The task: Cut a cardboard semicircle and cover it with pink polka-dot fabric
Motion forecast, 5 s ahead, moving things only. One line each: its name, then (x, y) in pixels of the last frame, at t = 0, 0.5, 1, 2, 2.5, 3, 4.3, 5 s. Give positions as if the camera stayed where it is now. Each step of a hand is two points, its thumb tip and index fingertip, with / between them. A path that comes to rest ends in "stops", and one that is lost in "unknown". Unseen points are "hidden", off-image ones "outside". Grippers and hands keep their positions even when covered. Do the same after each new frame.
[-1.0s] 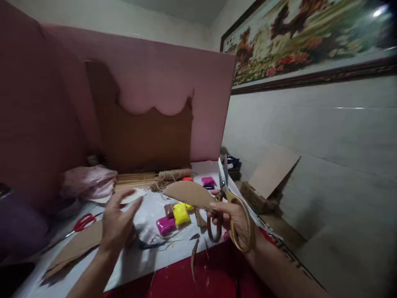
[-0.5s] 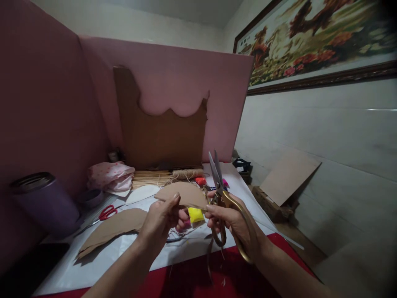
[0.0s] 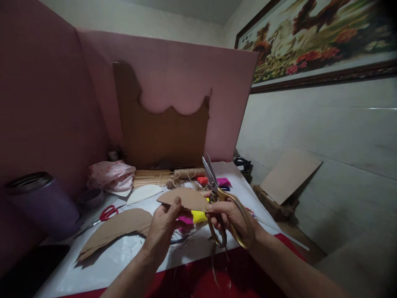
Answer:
large gold-handled scissors: (217, 195) (220, 191) (218, 194) (248, 192) (250, 205) (237, 193) (216, 212) (216, 207)
small cardboard semicircle: (184, 199) (185, 206) (191, 216) (210, 197) (211, 212) (197, 209) (186, 225) (184, 217)
arch-shaped cardboard piece: (119, 226) (119, 226) (119, 226) (119, 226) (122, 225) (157, 242) (145, 261) (154, 232)
left hand: (183, 199)/(190, 204) (179, 206)/(177, 202) (185, 212)/(187, 205) (154, 206)/(154, 199) (130, 212)/(131, 204) (166, 210)/(170, 203) (166, 222)/(173, 206) (175, 234)/(176, 202)
right hand: (207, 206)/(206, 194) (210, 198)/(210, 192) (207, 217)/(206, 196) (231, 202)/(231, 192) (232, 215)/(232, 201) (224, 208)/(223, 195) (211, 240)/(204, 213) (205, 218)/(201, 213)

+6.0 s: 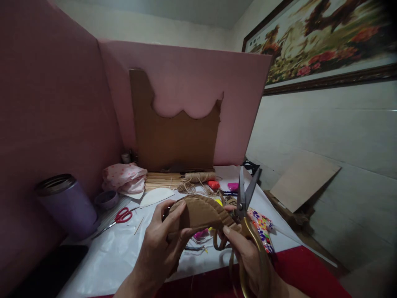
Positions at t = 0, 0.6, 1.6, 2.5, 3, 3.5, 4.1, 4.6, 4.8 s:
large gold-handled scissors: (243, 218) (236, 216) (248, 209) (256, 217) (274, 236) (271, 252) (250, 230) (236, 207) (223, 217)
small cardboard semicircle: (197, 214) (192, 215) (206, 216) (211, 221) (214, 236) (210, 250) (208, 239) (195, 209) (183, 216)
arch-shaped cardboard piece: (198, 201) (204, 222) (203, 200) (212, 205) (210, 221) (210, 239) (208, 220) (182, 227) (169, 232)
left hand: (186, 229)/(186, 206) (179, 218)/(173, 198) (181, 236)/(177, 208) (186, 239)/(186, 213) (187, 249)/(174, 215) (193, 261)/(200, 254) (191, 239)/(195, 243) (191, 238)/(204, 240) (184, 224)/(193, 221)
right hand: (227, 223)/(213, 217) (221, 223)/(218, 208) (234, 219)/(233, 201) (240, 225)/(241, 208) (243, 236)/(251, 220) (236, 249)/(242, 231) (237, 247)/(233, 220) (219, 220)/(211, 210) (204, 227)/(204, 214)

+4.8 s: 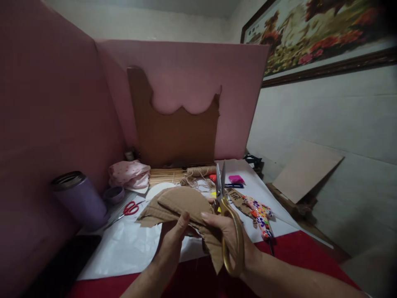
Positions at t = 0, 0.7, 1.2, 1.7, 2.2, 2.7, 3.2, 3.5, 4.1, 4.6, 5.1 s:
large gold-handled scissors: (223, 204) (221, 234) (213, 204) (208, 200) (208, 221) (213, 224) (216, 233) (217, 233) (213, 232) (215, 228) (215, 227)
small cardboard semicircle: (186, 204) (162, 212) (168, 215) (171, 212) (163, 209) (161, 210) (155, 210) stops
arch-shaped cardboard piece: (174, 218) (173, 203) (172, 199) (170, 195) (161, 193) (156, 193) (151, 193) (153, 192) stops
left hand: (188, 211)/(196, 209) (170, 210)/(169, 203) (180, 214)/(177, 211) (185, 212)/(183, 211) (171, 206)/(176, 205) (164, 203)/(169, 198) (158, 204)/(160, 198) (160, 204)/(162, 197) (162, 204)/(166, 199) (163, 206)/(169, 203) (161, 205)/(166, 199)
right hand: (206, 213)/(206, 202) (224, 248)/(208, 240) (197, 221)/(201, 204) (197, 211)/(200, 198) (202, 241)/(208, 211) (211, 240)/(212, 211) (220, 251)/(215, 218) (219, 252)/(214, 218) (214, 251)/(214, 219) (214, 254)/(210, 218) (219, 243)/(216, 211)

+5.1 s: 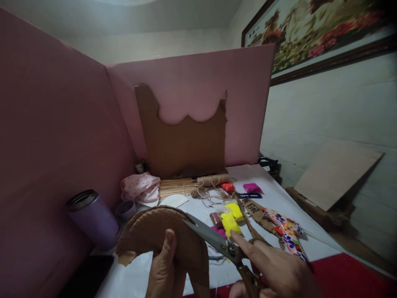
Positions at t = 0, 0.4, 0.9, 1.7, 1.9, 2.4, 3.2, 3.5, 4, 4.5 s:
large gold-handled scissors: (234, 252) (235, 253) (240, 238) (215, 209) (211, 203) (213, 202) (223, 212) (223, 213) (219, 227) (224, 224)
small cardboard semicircle: (167, 230) (171, 232) (175, 234) (190, 236) (197, 240) (201, 241) (196, 240) (191, 236) (190, 233) (195, 235)
arch-shaped cardboard piece: (165, 209) (166, 212) (172, 213) (175, 222) (168, 233) (172, 233) (168, 237) (172, 230) (169, 228) (173, 233)
left hand: (171, 227)/(176, 217) (173, 229)/(174, 217) (187, 233)/(181, 223) (204, 237)/(209, 234) (192, 226)/(204, 224) (195, 226)/(209, 226) (214, 254)/(215, 238) (201, 234)/(204, 233) (198, 233)/(199, 231) (207, 236)/(211, 229)
right hand: (241, 272)/(234, 233) (237, 275)/(234, 230) (232, 264)/(227, 232) (203, 234)/(203, 209) (202, 225)/(202, 203) (208, 223)/(205, 205) (213, 238)/(212, 214) (212, 237)/(215, 218) (209, 260)/(211, 229) (216, 248)/(214, 222)

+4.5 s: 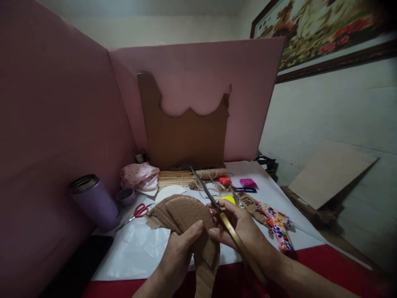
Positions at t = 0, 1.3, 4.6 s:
large gold-handled scissors: (219, 212) (223, 236) hidden
small cardboard semicircle: (191, 220) (178, 218) (179, 229)
arch-shaped cardboard piece: (171, 217) (172, 198) (169, 207)
left hand: (203, 221)/(206, 216) (184, 217)/(183, 215) (192, 239)/(193, 216)
right hand: (210, 232)/(210, 210) (217, 279)/(221, 247) unknown

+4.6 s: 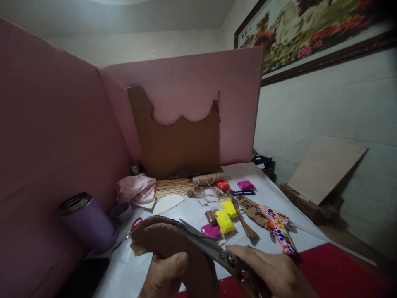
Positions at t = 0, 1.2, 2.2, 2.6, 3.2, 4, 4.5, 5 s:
small cardboard semicircle: (176, 245) (181, 251) (180, 250) (183, 250) (186, 252) (189, 254) (191, 256) (196, 258)
arch-shaped cardboard piece: (164, 222) (166, 227) (165, 226) (168, 226) (169, 228) (170, 230) (168, 234) (170, 237)
left hand: (189, 255)/(190, 228) (195, 266)/(195, 247) (193, 265)/(197, 246) (195, 268)/(199, 247) (198, 274)/(206, 253) (203, 276)/(210, 252) (207, 282)/(214, 261) outside/(221, 284)

